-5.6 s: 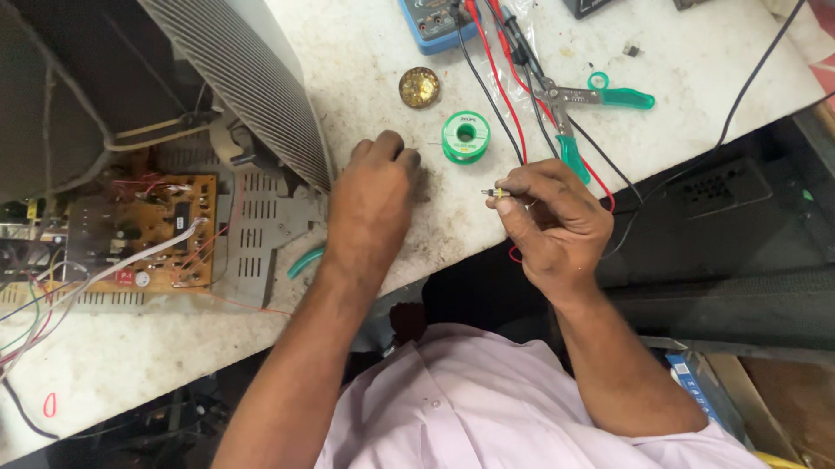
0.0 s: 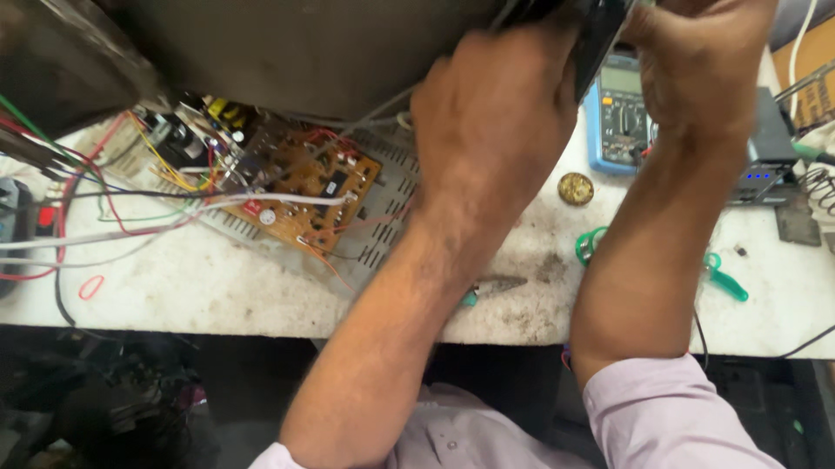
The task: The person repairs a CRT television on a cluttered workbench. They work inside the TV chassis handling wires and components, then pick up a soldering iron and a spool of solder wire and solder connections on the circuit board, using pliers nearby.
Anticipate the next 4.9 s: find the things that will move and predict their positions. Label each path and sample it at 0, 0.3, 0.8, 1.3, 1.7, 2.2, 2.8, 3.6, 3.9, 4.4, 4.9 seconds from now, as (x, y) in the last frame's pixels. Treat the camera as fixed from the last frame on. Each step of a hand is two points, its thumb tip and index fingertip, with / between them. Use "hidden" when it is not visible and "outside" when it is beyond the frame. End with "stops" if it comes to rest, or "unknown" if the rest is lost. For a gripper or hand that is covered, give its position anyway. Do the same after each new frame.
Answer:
left hand: (568, 42)/(573, 30) (557, 70)/(562, 22) (561, 50)/(567, 31) (577, 13)/(577, 23) (566, 15)/(565, 29) (566, 23)/(573, 26) (579, 23)/(583, 8) (577, 5)/(580, 16) (570, 17)/(574, 25) (581, 75)/(600, 52) (599, 127)/outside
right hand: outside (618, 6)/outside (611, 22)/outside (603, 28)/outside (600, 28)/outside (596, 32)/(631, 1) (598, 28)/outside (601, 23)/outside (602, 26)/outside (605, 28)/outside (610, 41)/(629, 20)

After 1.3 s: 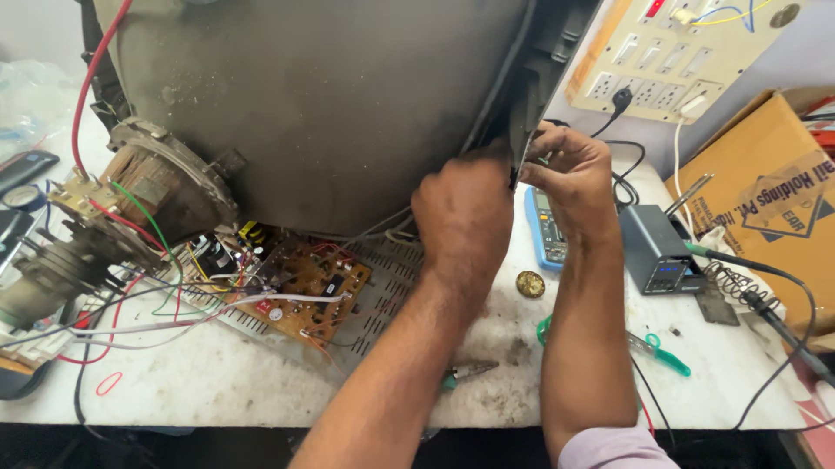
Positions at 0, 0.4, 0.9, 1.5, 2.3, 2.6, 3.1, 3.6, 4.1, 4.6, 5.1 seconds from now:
left hand: (496, 169)/(498, 174) (491, 170)/(493, 177) (491, 174)/(497, 175) (499, 174)/(501, 166) (495, 165)/(499, 170) (493, 171)/(497, 175) (503, 204)/(515, 190) (521, 235)/(496, 157) (524, 235)/(507, 159) (527, 246)/(505, 168) (523, 250)/(509, 168)
right hand: (516, 176)/(532, 160) (515, 175)/(532, 159) (514, 178)/(530, 161) (513, 176)/(529, 161) (514, 174)/(529, 157) (514, 175)/(529, 159) (515, 177)/(528, 160) (520, 183)/(529, 172) (523, 164)/(519, 188) (529, 158)/(521, 172) (524, 168)/(520, 162)

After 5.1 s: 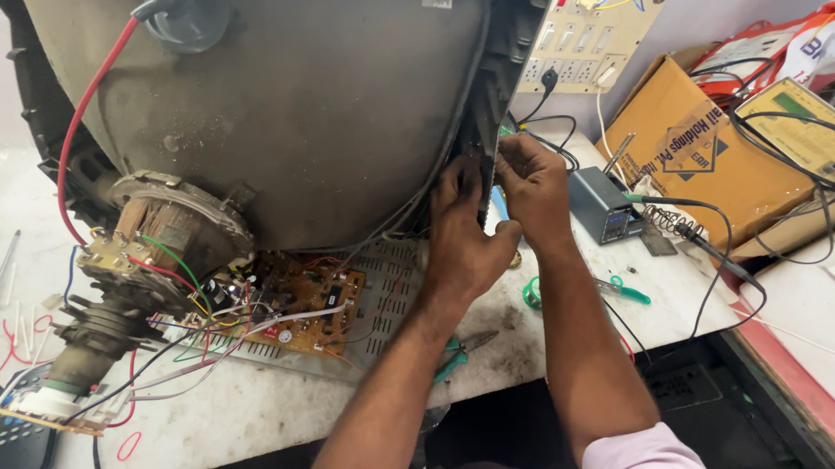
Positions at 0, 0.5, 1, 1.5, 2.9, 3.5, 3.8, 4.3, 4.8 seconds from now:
left hand: (507, 225)/(482, 157) (505, 236)/(469, 153) (502, 235)/(472, 155) (502, 233)/(476, 158) (473, 174)/(473, 181) (467, 196)/(461, 191) (467, 207)/(456, 171) (504, 217)/(475, 150) (498, 221)/(465, 157)

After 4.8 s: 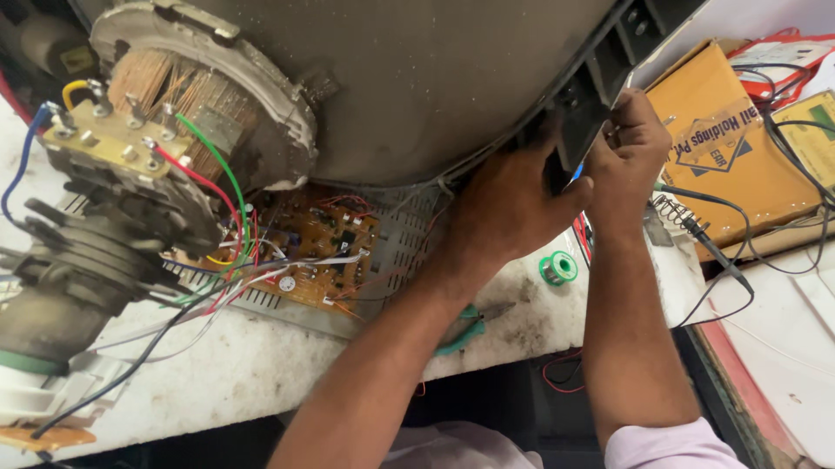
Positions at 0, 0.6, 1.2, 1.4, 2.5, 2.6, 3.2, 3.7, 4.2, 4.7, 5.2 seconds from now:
left hand: (587, 187)/(558, 102) (575, 189)/(578, 86) (556, 200)/(567, 105) (560, 196)/(570, 93) (557, 211)/(556, 109) (560, 211)/(557, 108) (562, 203)/(565, 108) (560, 208)/(555, 108) (554, 206)/(557, 111) (578, 190)/(584, 134) (567, 199)/(562, 168)
right hand: (587, 110)/(590, 102) (582, 108)/(583, 101) (584, 110)/(575, 110) (597, 117)/(601, 110) (585, 109)/(582, 94) (584, 112)/(575, 99) (601, 114)/(602, 96) (600, 117)/(596, 108) (577, 115)/(571, 109) (597, 115)/(602, 97) (591, 120)/(587, 113)

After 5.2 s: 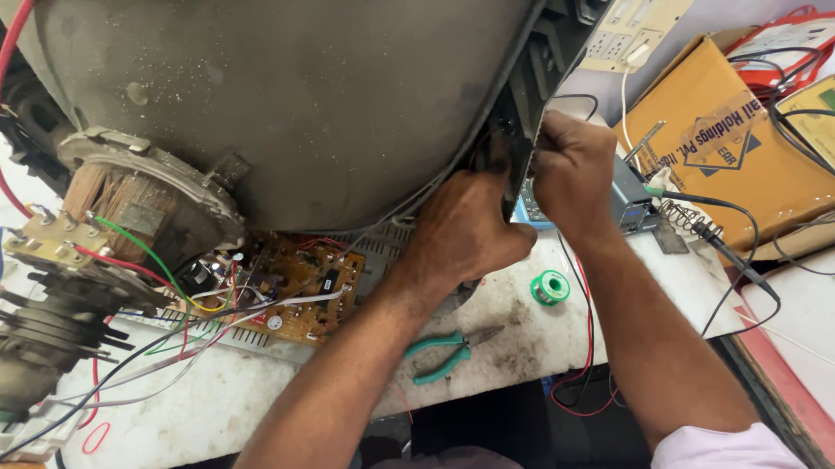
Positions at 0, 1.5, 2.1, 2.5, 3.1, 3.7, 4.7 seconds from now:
green solder wire spool: (549, 288) (549, 288) (549, 288) (549, 288) (549, 288) (549, 288) (534, 303)
green-handled soldering iron: (656, 191) (656, 191) (656, 191) (656, 191) (682, 200) (519, 317) (425, 326)
left hand: (514, 227)/(509, 196) (516, 247)/(504, 185) (461, 365)/(468, 312) (456, 377)/(456, 338) (494, 382)/(501, 347) (614, 406)/(630, 360) (407, 354)/(415, 328)
right hand: (536, 147)/(530, 142) (534, 146)/(518, 146) (577, 247)/(575, 235) (679, 231)/(714, 208) (771, 215)/(769, 209) outside (522, 308)/(526, 285)

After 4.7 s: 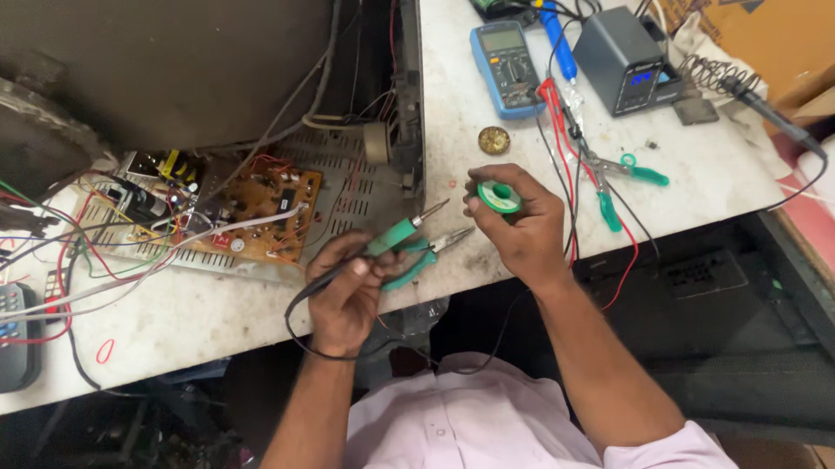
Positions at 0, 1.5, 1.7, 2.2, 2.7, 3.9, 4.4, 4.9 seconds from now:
green solder wire spool: (498, 198) (474, 296) (478, 294) (517, 252) (529, 262) (523, 262) (524, 259) (519, 266)
green-handled soldering iron: (393, 236) (406, 273) (369, 271) (339, 300) (356, 321) (364, 320) (360, 310) (359, 313)
left hand: (357, 262)/(367, 236) (415, 318)/(411, 306) (401, 314)/(385, 306) (311, 351)/(330, 296) (323, 346)/(344, 307) (328, 338)/(352, 304) (328, 333)/(348, 297) (326, 335)/(347, 298)
right hand: (474, 201)/(475, 176) (449, 335)/(455, 263) (460, 317)/(458, 262) (464, 257)/(493, 224) (456, 261)/(494, 237) (453, 263)/(487, 240) (454, 261)/(474, 226) (446, 265)/(467, 250)

